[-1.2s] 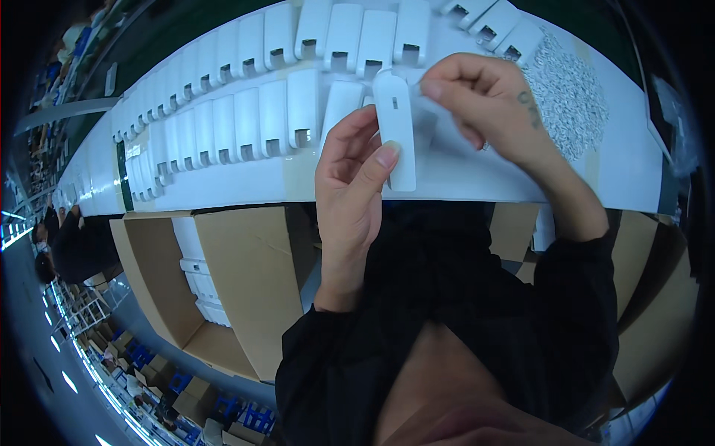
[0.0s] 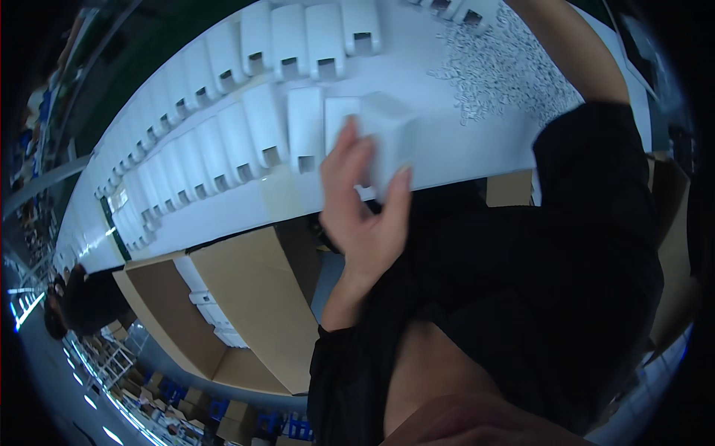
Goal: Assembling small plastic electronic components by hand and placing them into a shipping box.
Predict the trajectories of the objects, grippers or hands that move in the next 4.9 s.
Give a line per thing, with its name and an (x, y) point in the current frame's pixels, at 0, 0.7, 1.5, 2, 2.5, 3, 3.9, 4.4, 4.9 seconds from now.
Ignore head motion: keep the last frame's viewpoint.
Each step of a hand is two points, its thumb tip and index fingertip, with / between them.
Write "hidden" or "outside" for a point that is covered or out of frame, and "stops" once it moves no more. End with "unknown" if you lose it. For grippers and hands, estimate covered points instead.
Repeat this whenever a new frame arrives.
white plastic housing: (385, 139) (325, 178) (328, 131) (361, 121) (389, 123) (378, 185) (413, 141) (428, 145) (433, 126)
small white plastic clip: hidden hidden (370, 152) (393, 150) (426, 163) hidden hidden hidden hidden
left hand: (396, 176)/(364, 135) (321, 206)/(307, 161) (328, 152)/(331, 109) (364, 140)/(358, 98) (396, 156)/(385, 106) (366, 206)/(354, 154) (415, 159)/(391, 121) (436, 165)/(408, 124) (443, 147)/(418, 110)
right hand: outside (440, 70)/(440, 66) (383, 154)/(380, 157) (401, 162)/(392, 161) (437, 170)/(425, 162) (461, 66)/(468, 64) (423, 115)/(419, 118) (438, 123)/(428, 124) (448, 107)/(441, 110)

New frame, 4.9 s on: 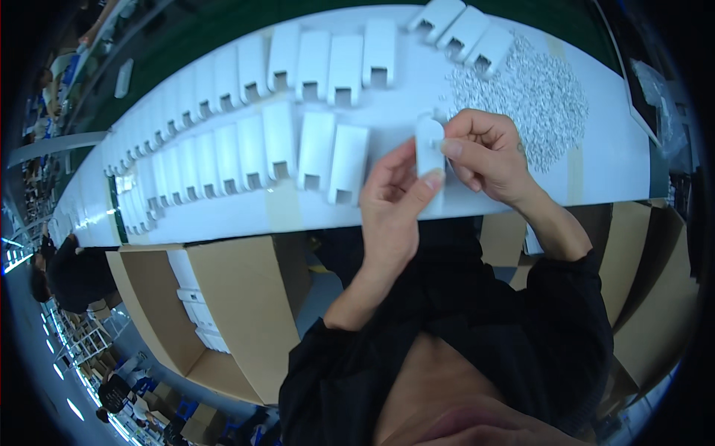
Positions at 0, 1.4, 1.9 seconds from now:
white plastic housing: (349, 164) (355, 184) (373, 150)
left hand: (438, 180)/(419, 143) (349, 197)/(338, 164) (363, 152)/(374, 123)
right hand: (446, 143)/(439, 145) (454, 103)/(454, 98) (421, 161)/(418, 161)

